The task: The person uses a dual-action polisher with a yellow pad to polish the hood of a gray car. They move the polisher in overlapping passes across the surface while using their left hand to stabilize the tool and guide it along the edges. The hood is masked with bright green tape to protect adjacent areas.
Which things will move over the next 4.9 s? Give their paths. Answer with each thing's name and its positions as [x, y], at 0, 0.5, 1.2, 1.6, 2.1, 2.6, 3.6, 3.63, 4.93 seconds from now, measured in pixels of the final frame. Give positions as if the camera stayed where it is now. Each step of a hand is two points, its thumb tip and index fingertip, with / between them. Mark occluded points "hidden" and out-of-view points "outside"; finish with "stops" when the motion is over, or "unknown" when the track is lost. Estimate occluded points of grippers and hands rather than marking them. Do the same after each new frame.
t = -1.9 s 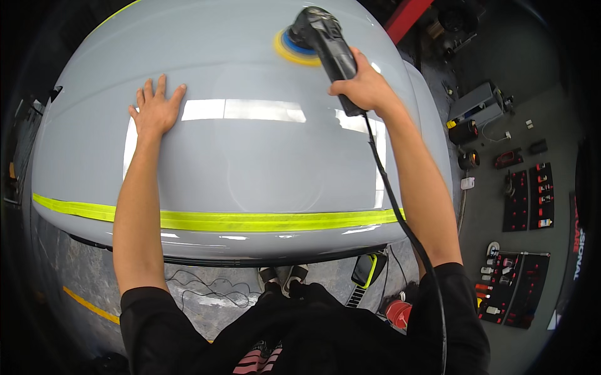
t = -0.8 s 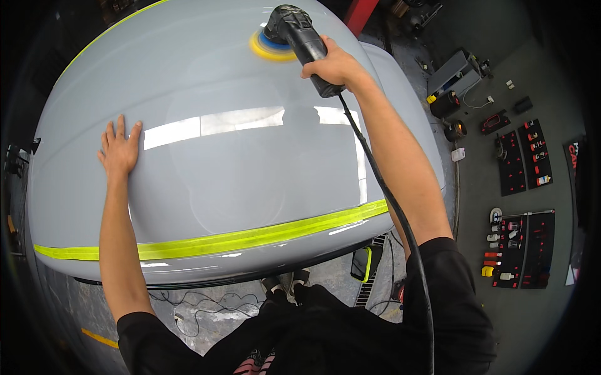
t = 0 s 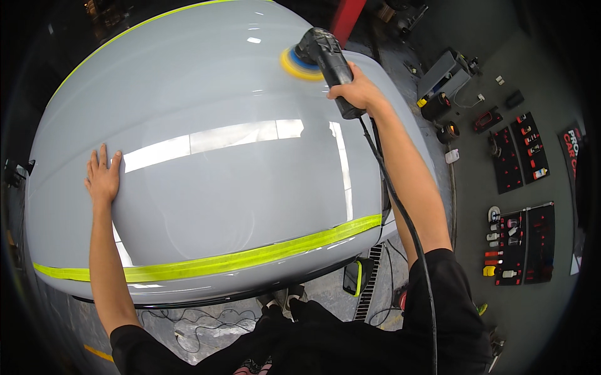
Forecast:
black corded polisher with yellow pad: [327, 62] [354, 66] [371, 71] [347, 58] [314, 46] [284, 40] [217, 49] [215, 51] [282, 50]
left hand: [118, 155]/[101, 147] [117, 156]/[101, 148] [117, 160]/[100, 151] [120, 155]/[103, 147] [125, 147]/[106, 140] [127, 143]/[107, 136] [126, 140]/[107, 133] [126, 140]/[107, 133] [121, 151]/[104, 143]
right hand: [331, 97]/[345, 65] [356, 97]/[369, 71] [368, 89]/[382, 78] [346, 80]/[361, 60] [317, 74]/[335, 47] [288, 71]/[306, 41] [221, 85]/[245, 41] [219, 87]/[242, 42] [287, 83]/[304, 47]

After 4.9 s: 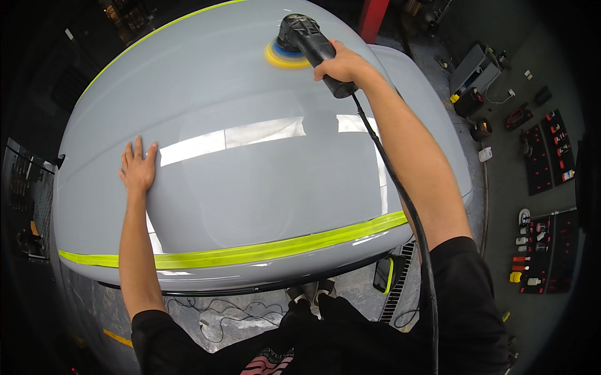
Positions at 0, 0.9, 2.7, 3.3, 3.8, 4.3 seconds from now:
black corded polisher with yellow pad: [311, 47] [330, 42] [392, 57] [401, 62] [410, 75] [418, 92]
left hand: [155, 147]/[137, 139] [286, 109]/[257, 84] unknown
right hand: [318, 79]/[332, 43] [337, 74]/[349, 52] [398, 76]/[399, 65] [405, 82]/[406, 74] [415, 98]/[415, 89] [422, 119]/[422, 108]

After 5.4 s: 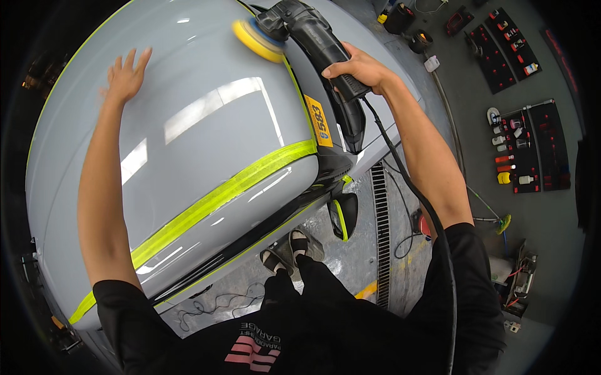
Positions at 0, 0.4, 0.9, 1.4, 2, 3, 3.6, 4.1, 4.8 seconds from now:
black corded polisher with yellow pad: [305, 35] [317, 49] [331, 70] [343, 95] [351, 124] [323, 134] [306, 134] [291, 135] [260, 144]
left hand: [154, 54]/[135, 49] outside [342, 41]/[324, 42] [355, 64]/[340, 59] [368, 90]/[356, 83] [334, 87]/[330, 87] [311, 88]/[304, 74] [291, 89]/[282, 71] [250, 101]/[242, 77]
right hand: [328, 75]/[330, 53] [339, 95]/[341, 66] [345, 124]/[347, 83] [350, 151]/[358, 107] [353, 183]/[373, 132] [340, 204]/[351, 126] [327, 212]/[340, 127] [316, 215]/[323, 126] [296, 225]/[296, 129]

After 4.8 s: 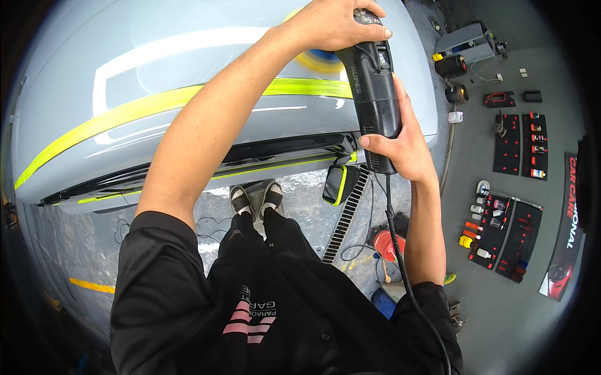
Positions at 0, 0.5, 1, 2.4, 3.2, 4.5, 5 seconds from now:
black corded polisher with yellow pad: [365, 66] [358, 65] [339, 60] [254, 49] [200, 55] [376, 63] [301, 25]
left hand: [384, 35]/[378, 18] [375, 31]/[368, 14] [353, 23]/[345, 3] [255, 3]/outside [186, 4]/outside [400, 34]/[389, 17] outside
right hand: [362, 141]/[390, 75] [358, 144]/[385, 73] [349, 143]/[372, 67] [281, 136]/[298, 41] [225, 138]/[240, 40] [365, 135]/[393, 84] [294, 99]/[324, 34]

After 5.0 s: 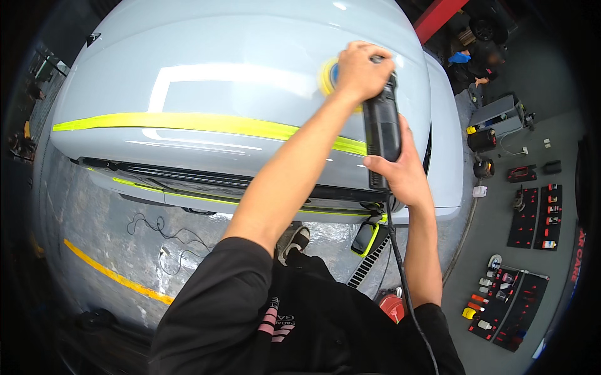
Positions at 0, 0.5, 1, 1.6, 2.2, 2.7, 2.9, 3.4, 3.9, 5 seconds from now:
black corded polisher with yellow pad: [378, 103] [272, 61] [345, 73] [429, 115] [448, 133] [444, 103] [432, 89] [363, 48] [288, 21] [444, 92]
left hand: [391, 64]/[389, 58] [268, 14]/[265, 12] [347, 28]/[341, 24] [472, 135]/[473, 119] outside [509, 320]/[492, 309] [405, 163]/[366, 165] [227, 48]/[216, 36] [223, 53]/[214, 41] [216, 55]/[208, 43]
right hand: [367, 160]/[393, 114] [275, 115]/[303, 63] [342, 117]/[371, 70] [418, 155]/[441, 125] [444, 155]/[451, 139] [441, 128]/[452, 114] [426, 119]/[444, 95] [362, 87]/[385, 46] [289, 59]/[313, 17] [438, 114]/[452, 98]

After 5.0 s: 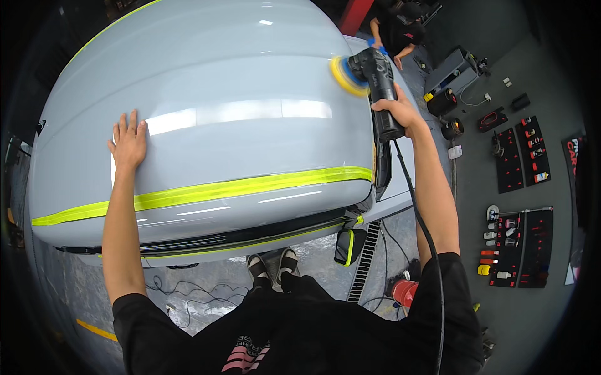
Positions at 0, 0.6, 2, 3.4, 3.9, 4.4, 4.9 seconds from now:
black corded polisher with yellow pad: [376, 81] [320, 61] [315, 51] [355, 45] [299, 35] [233, 36] [209, 41]
right hand: [374, 107]/[387, 82] [325, 98]/[343, 58] [320, 86]/[336, 48] [355, 63]/[364, 49] [303, 62]/[315, 30] [240, 65]/[251, 24] [218, 73]/[230, 29]

